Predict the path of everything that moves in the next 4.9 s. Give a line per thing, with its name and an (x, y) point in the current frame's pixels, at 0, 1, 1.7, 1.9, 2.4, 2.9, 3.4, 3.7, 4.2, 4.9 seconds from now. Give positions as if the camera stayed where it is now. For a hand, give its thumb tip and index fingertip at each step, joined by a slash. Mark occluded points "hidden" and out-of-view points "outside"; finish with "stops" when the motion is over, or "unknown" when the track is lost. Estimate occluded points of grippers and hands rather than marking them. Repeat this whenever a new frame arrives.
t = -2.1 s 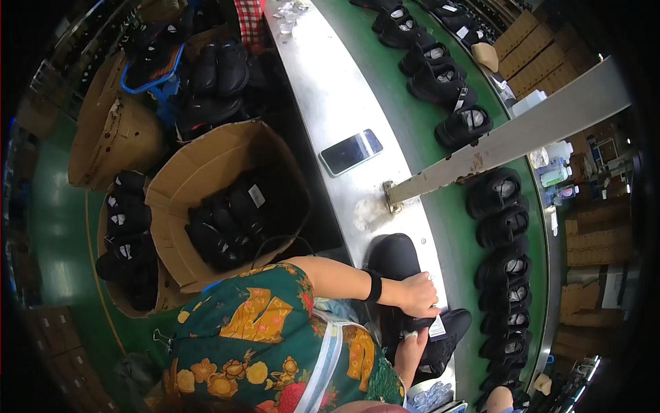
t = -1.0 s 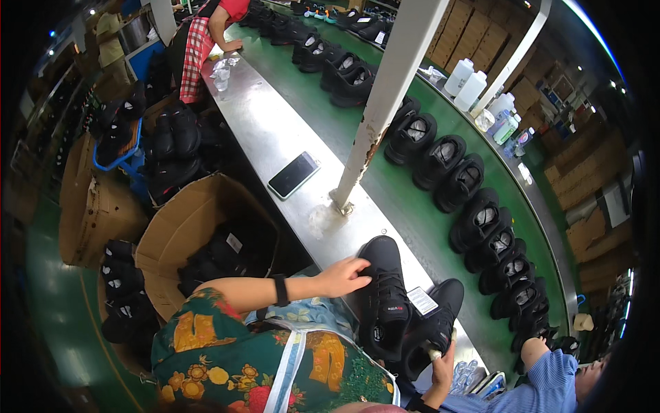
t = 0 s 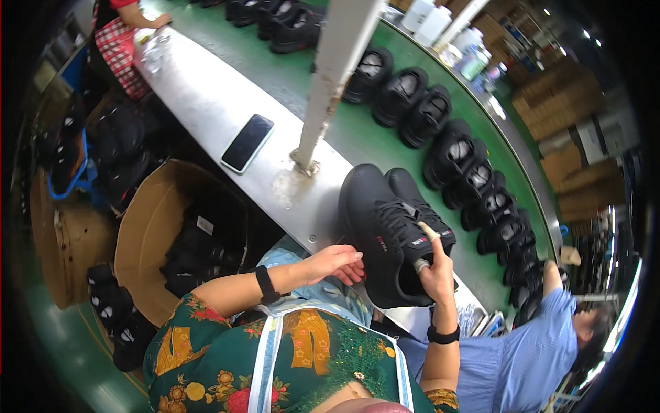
black sneaker: (384, 233) (171, 182) (201, 168) (207, 150) (209, 136) (208, 127) (207, 121) (204, 120) (188, 96) (196, 104)
black sneaker with hang tag: (421, 215) (210, 142) (243, 128) (256, 112) (266, 134) (257, 146) (258, 137) (256, 134) (229, 116) (214, 110)
left hand: (360, 253)/(361, 265) (168, 221)/(173, 201) (196, 195)/(199, 181) (203, 171)/(211, 155) (196, 144)/(209, 131) (202, 123)/(222, 119) (204, 121)/(225, 115) (201, 120)/(222, 114) (179, 98)/(196, 96) (175, 100)/(184, 115)
right hand: (420, 259)/(425, 224) (218, 176)/(197, 140) (237, 162)/(223, 126) (247, 145)/(236, 109) (238, 151)/(253, 110) (220, 141)/(253, 106) (221, 139)/(253, 102) (220, 135)/(250, 98) (193, 112)/(225, 82) (200, 132)/(200, 117)

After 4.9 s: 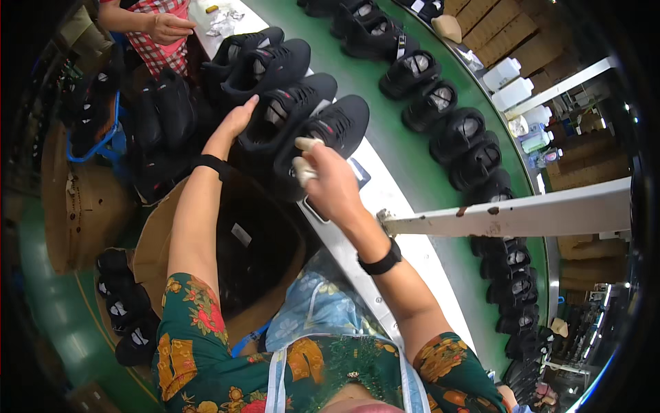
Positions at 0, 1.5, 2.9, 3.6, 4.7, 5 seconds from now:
black sneaker: (286, 112) (263, 53) stops
black sneaker with hang tag: (245, 240) (245, 240) (245, 240) (257, 226) (257, 240) (250, 237)
black sneaker: hidden (241, 249) (241, 249) (241, 249) (233, 253) (212, 242)
left hand: (253, 94)/(256, 111) (338, 336)/(336, 326) (272, 275)/(264, 281) (272, 249)/(280, 249) (251, 255)/(252, 258) (228, 261)/(227, 270)
right hand: (303, 161)/(304, 142) (397, 309)/(384, 299) (510, 176)/(494, 163) (511, 187)/(492, 173) (531, 229)/(520, 200) (517, 224)/(497, 194)

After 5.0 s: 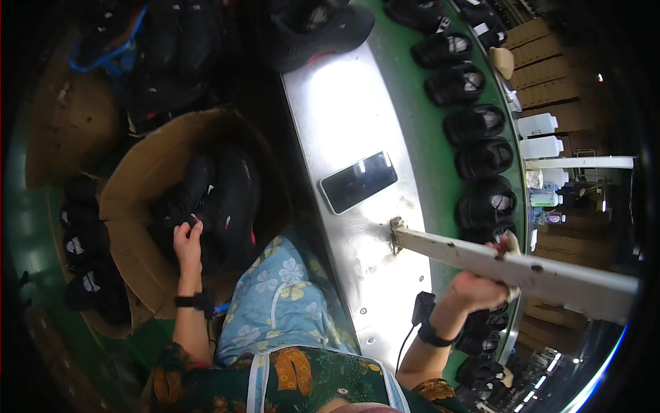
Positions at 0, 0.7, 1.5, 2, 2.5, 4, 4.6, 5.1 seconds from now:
black sneaker with hang tag: (233, 204) (439, 386) (457, 374) (454, 379) (452, 381) (452, 375) (453, 367) (454, 370)
black sneaker: (187, 198) (435, 300) (426, 277) (414, 273) stops
left hand: (199, 223)/(196, 233) (422, 334)/(409, 330) (411, 303)/(421, 302) (402, 346)/(405, 344) (437, 325)/(422, 336) (426, 330)/(420, 330) (420, 340)/(417, 335) (418, 345)/(418, 338)
right hand: (523, 276)/(513, 240) (440, 352)/(445, 343) (428, 339)/(452, 331) (424, 353)/(442, 343) (410, 352)/(413, 345) (420, 362)/(422, 355) (422, 350)/(427, 332) (413, 355)/(429, 340)

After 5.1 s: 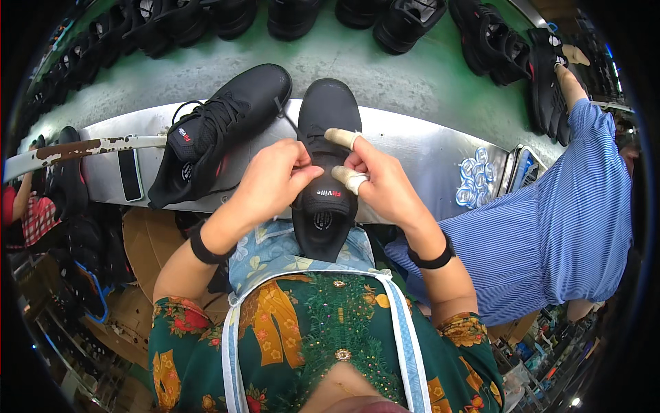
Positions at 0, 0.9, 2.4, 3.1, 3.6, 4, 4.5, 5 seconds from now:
black sneaker with hang tag: (327, 167) (327, 165) (330, 164) (331, 171) (332, 173) (339, 183) (324, 179) (324, 184)
left hand: (317, 165)/(303, 161) (307, 168)/(299, 171) (299, 193)/(290, 194) (361, 156)/(357, 158) (363, 173)/(352, 167) (322, 127)/(331, 163) (155, 218)/(202, 255) (253, 195)/(269, 218)
right hand: (342, 174)/(341, 134) (358, 166)/(355, 132) (372, 170)/(368, 140) (379, 172)/(377, 139) (348, 234)/(359, 242) (428, 161)/(431, 147) (326, 128)/(318, 116) (324, 137)/(317, 123)

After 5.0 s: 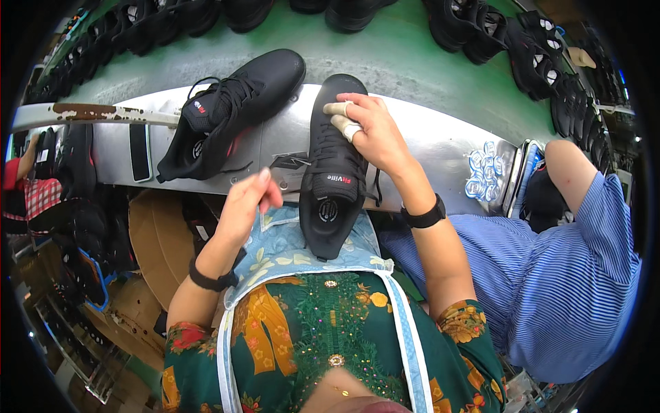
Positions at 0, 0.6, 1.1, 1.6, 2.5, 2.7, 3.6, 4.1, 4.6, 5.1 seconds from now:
black sneaker with hang tag: (336, 165) (332, 171) (335, 166) (336, 165) (351, 167) (369, 194) (369, 188) (368, 170) (365, 168) (330, 175)
left hand: (266, 170)/(280, 197) (190, 239)/(209, 268) (331, 154)/(339, 160) (333, 154)/(338, 160) (343, 167)/(360, 163) (346, 173)/(354, 180) (305, 127)/(327, 131) (327, 171)/(325, 165) (311, 184)/(324, 174) (297, 254)/(284, 250)
right hand: (338, 119)/(332, 106) (325, 128)/(317, 117) (364, 184)/(364, 158) (360, 188)/(361, 172) (383, 214)/(366, 224) (412, 183)/(381, 189) (363, 99)/(351, 109) (397, 112)/(370, 120) (327, 138)/(315, 141) (324, 152)/(314, 142)

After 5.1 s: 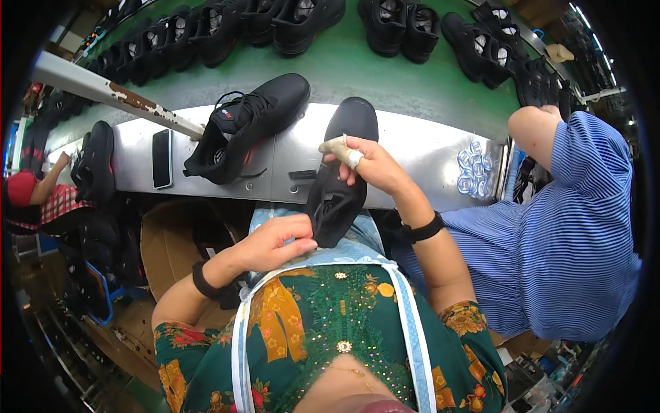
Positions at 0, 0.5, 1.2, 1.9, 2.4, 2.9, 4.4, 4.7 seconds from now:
black sneaker with hang tag: (341, 170) (332, 173) (333, 159) (332, 149) (326, 154) (323, 162) (406, 150) (406, 150)
black sneaker: (247, 124) (247, 124) (247, 124) (247, 124) (247, 124) (247, 124) (288, 168) (286, 169)
left hand: (313, 241)/(301, 240) (316, 242)/(312, 239) (299, 165)/(296, 168) (316, 141)/(324, 127) (310, 163)/(303, 142) (343, 178)/(328, 170) (249, 173)/(253, 178) (241, 177)/(246, 173)
right hand: (335, 153)/(326, 147) (330, 188)/(327, 158) (320, 168)/(320, 143) (320, 152)/(324, 126) (329, 153)/(330, 136) (344, 163)/(334, 138) (313, 198)/(315, 182) (323, 186)/(321, 190)

